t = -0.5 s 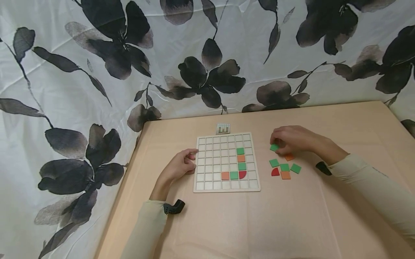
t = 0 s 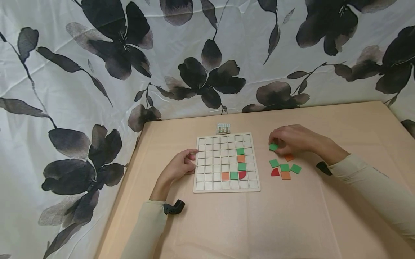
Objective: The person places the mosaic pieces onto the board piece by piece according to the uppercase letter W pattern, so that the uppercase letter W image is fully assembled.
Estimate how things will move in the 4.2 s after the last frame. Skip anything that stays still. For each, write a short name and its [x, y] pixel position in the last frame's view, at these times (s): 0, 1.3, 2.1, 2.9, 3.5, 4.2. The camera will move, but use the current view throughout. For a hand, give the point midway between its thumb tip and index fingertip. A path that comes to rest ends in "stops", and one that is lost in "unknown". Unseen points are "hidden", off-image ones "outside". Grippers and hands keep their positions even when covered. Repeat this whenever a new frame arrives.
green square mosaic tile: [274, 147] [253, 152] [240, 159] [230, 165] [225, 168] [225, 169]
right hand: [274, 149] [253, 152] [240, 159] [229, 166] [224, 168] [225, 168]

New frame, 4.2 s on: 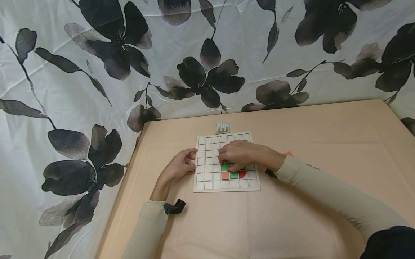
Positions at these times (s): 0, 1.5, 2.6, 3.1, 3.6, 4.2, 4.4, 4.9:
right hand: [224, 167] [260, 160] [282, 159] [289, 158] [290, 159] [289, 159] stops

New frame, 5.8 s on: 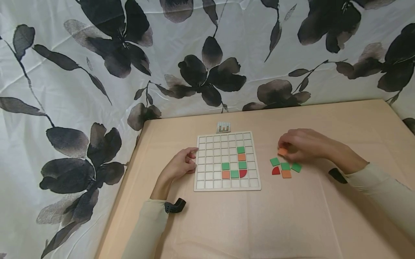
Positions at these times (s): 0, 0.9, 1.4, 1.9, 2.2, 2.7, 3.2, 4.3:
orange square mosaic tile: [283, 152] [267, 148] [254, 151] [246, 153] [242, 154] [236, 156] [230, 158] [226, 159]
right hand: [283, 154] [267, 150] [254, 152] [245, 154] [241, 156] [234, 158] [228, 159] [226, 159]

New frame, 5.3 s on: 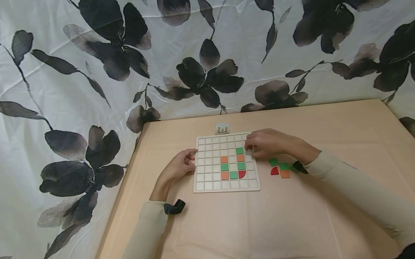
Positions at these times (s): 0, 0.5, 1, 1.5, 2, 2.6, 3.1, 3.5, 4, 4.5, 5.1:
green square mosaic tile: [274, 163] [274, 163] [274, 163] [273, 164] [273, 162] [274, 158] [273, 156] [271, 155] [266, 154] [258, 154] [248, 157]
right hand: [250, 153] [261, 155] [270, 160] [274, 165] [273, 164] [274, 161] [273, 159] [272, 158] [266, 156] [257, 156] [247, 160]

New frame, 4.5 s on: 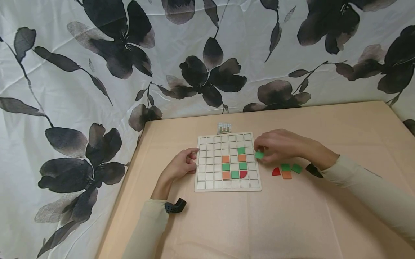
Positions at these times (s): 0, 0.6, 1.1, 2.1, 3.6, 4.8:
green square mosaic tile: [259, 155] [250, 158] [239, 163] [222, 171] [218, 176] [218, 176]
right hand: [259, 157] [248, 161] [237, 164] [221, 172] [225, 170] [269, 166]

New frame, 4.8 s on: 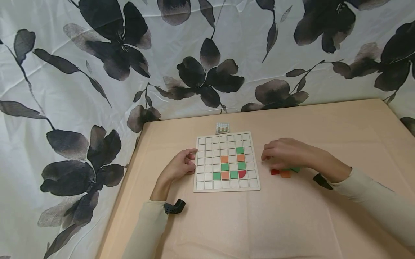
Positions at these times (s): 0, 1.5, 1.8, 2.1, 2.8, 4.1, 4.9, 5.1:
red quarter-circle mosaic tile: [275, 172] [273, 166] [273, 165] [273, 165] [271, 164] [255, 160] [240, 159] [236, 159]
right hand: [268, 165] [275, 168] [273, 167] [273, 168] [271, 166] [254, 162] [239, 162] [235, 162]

